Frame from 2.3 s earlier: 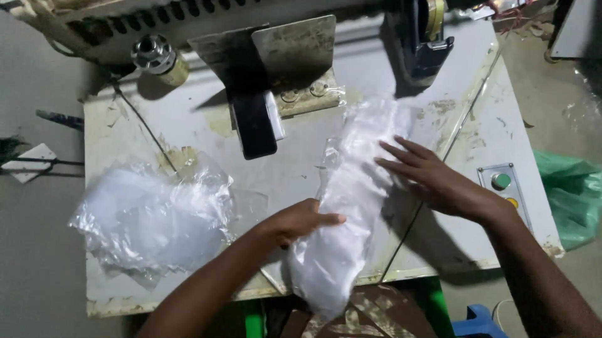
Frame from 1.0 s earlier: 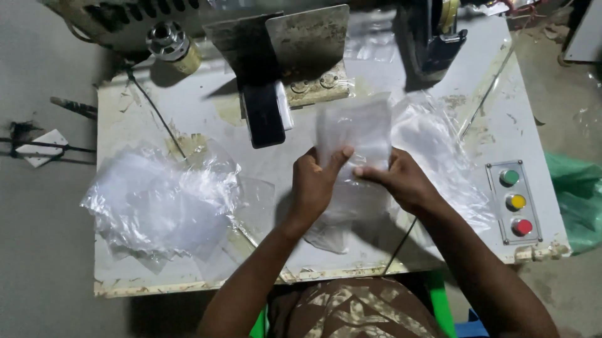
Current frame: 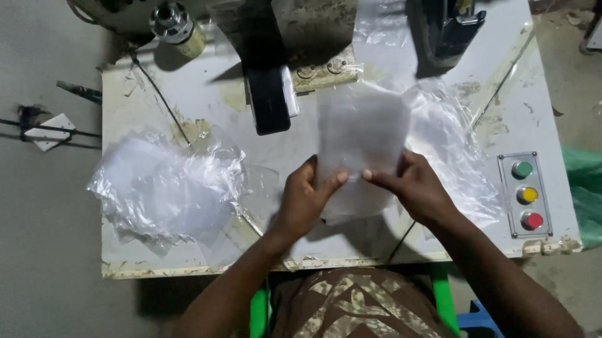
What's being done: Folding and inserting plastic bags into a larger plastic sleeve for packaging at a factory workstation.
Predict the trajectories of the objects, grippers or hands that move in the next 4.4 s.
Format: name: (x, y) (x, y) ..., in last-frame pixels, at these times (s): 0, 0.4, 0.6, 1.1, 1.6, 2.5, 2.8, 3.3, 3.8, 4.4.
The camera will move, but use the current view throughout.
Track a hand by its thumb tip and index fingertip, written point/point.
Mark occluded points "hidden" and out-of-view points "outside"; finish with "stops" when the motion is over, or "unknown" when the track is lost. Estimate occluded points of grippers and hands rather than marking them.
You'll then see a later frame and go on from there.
stack of clear plastic bags: (361, 155) (343, 273) (327, 255) (330, 246) (317, 193) (300, 238) (308, 204) (347, 163) (334, 200) (347, 188)
left hand: (351, 175)/(342, 163) (326, 292)/(332, 292) (322, 278)/(336, 281) (327, 242)/(303, 256) (317, 189)/(315, 157) (318, 238)/(318, 210) (294, 204)/(304, 170) (354, 205)/(360, 196) (348, 211)/(332, 175) (336, 196)/(333, 165)
right hand: (355, 177)/(359, 156) (393, 286)/(378, 261) (385, 266)/(370, 219) (375, 262)/(362, 240) (346, 210)/(345, 196) (333, 229)/(313, 214) (363, 203)/(349, 194) (380, 188)/(371, 183) (370, 183)/(360, 180) (350, 202)/(356, 166)

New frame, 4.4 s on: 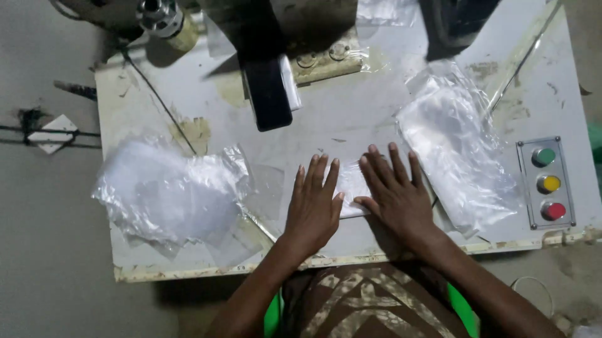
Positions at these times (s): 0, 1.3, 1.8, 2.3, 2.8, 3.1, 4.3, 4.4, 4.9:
stack of clear plastic bags: (353, 190) (353, 176) (364, 179) (380, 176) (390, 193) stops
stack of clear plastic bags: (456, 150) (456, 150) (456, 150) (456, 150) (454, 147) (449, 161) (357, 271) (358, 280) (362, 224)
left hand: (341, 194)/(337, 162) (335, 181)/(350, 158) (365, 205)/(373, 193) (396, 207)/(392, 205) (396, 207)/(369, 149) (427, 180)/(407, 164) (335, 288)/(348, 284) (329, 286)/(344, 288) (342, 219)/(335, 200)
right hand: (357, 198)/(362, 160) (389, 144)/(379, 116) outside (407, 167)/(408, 154) (443, 173)/(475, 134) (445, 160)/(476, 124) (382, 296)/(362, 252) (381, 295)/(350, 274) (360, 227)/(357, 218)

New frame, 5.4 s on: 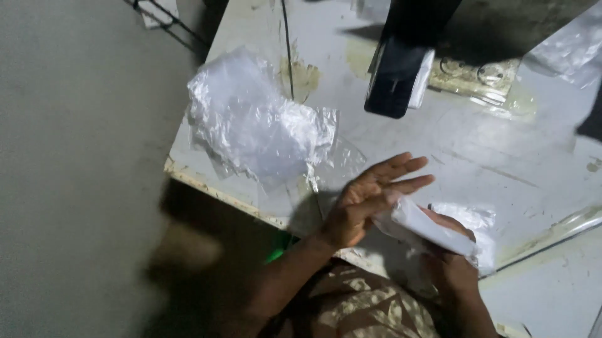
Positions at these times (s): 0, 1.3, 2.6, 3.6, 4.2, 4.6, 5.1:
stack of clear plastic bags: (428, 228) (534, 238) (460, 231) (486, 284) outside (521, 223) (567, 224)
left hand: (394, 197)/(410, 160) (474, 243)/(488, 222) (416, 243)/(429, 207) (423, 252)/(435, 232) (470, 196)/(487, 188) (414, 224)/(453, 218) (452, 225)/(479, 219)
right hand: (425, 251)/(423, 213) (474, 230)/(497, 205) (395, 257)/(427, 217) (445, 257)/(439, 245) (553, 198)/(590, 147) outside outside

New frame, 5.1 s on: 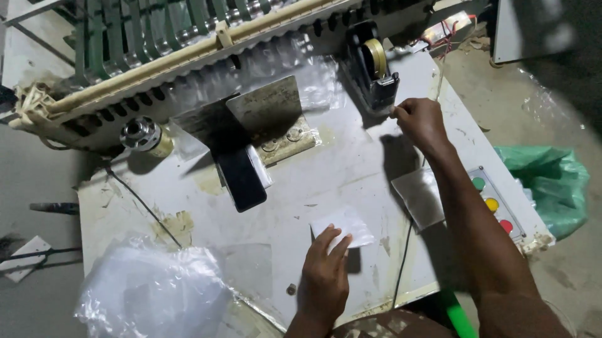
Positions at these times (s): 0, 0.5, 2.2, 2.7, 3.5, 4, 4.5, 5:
stack of clear plastic bags: (342, 229) (376, 223) hidden hidden hidden hidden hidden hidden
clear plastic sleeve: hidden hidden hidden hidden hidden (162, 309) (156, 301) (205, 281)
left hand: (340, 254)/(349, 237) (369, 252)/(390, 229) (377, 270)/(379, 253) (265, 311)/(263, 302) (116, 321)/(118, 314) (139, 306)/(135, 306) (121, 300)/(122, 321) (156, 279)/(157, 276)
right hand: (393, 108)/(393, 115) (398, 250)/(402, 246) (533, 238)/(530, 233) (394, 258)/(389, 254) (416, 164)/(404, 156) outside/(175, 268) (172, 326)/(173, 312) (241, 254)/(227, 255)

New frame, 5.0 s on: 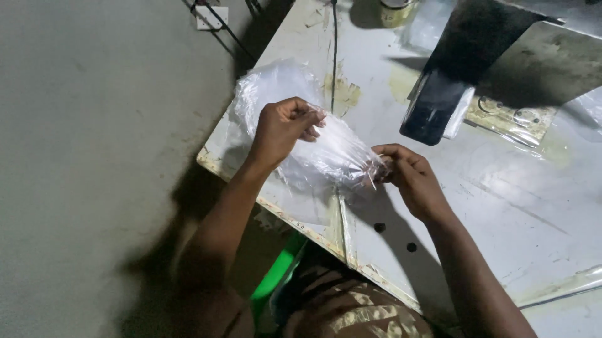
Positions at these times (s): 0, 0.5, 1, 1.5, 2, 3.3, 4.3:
stack of clear plastic bags: hidden hidden hidden hidden hidden (496, 261) (424, 209)
clear plastic sleeve: (343, 152) (358, 199) (314, 149) hidden hidden hidden hidden
left hand: (321, 115)/(319, 113) (341, 190)/(318, 106) (292, 131)/(290, 131) (323, 167)/(323, 129) (404, 210)/(415, 183) (493, 267)/(438, 235) (430, 192)/(425, 194)
right hand: (387, 162)/(372, 151) (380, 181)/(377, 182) (348, 165)/(350, 154) (494, 160)/(499, 147) outside outside outside

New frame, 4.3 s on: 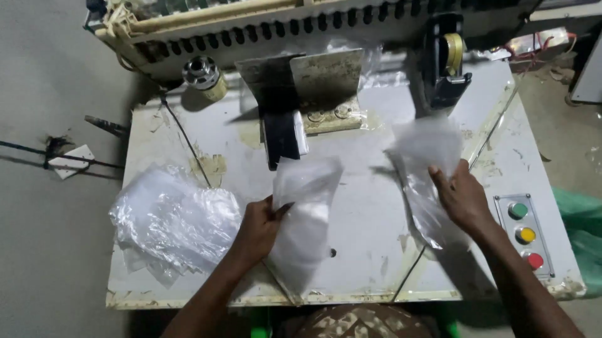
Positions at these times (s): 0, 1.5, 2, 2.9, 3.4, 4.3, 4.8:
stack of clear plastic bags: (303, 218) (357, 318) (357, 238) (323, 252) (336, 231) (342, 229) (343, 228)
stack of clear plastic bags: (431, 178) (423, 190) stops
left hand: (295, 205)/(300, 206) outside/(319, 291) (325, 243)/(327, 228) (249, 240)/(260, 241) (295, 235)/(302, 213) (348, 241)/(332, 207) (341, 245)/(337, 211)
right hand: (433, 165)/(447, 168) (393, 326)/(376, 317) (371, 250)/(364, 247) (320, 259)/(320, 264) (353, 232)/(333, 225) (357, 225)/(350, 233) (335, 264)/(336, 222)

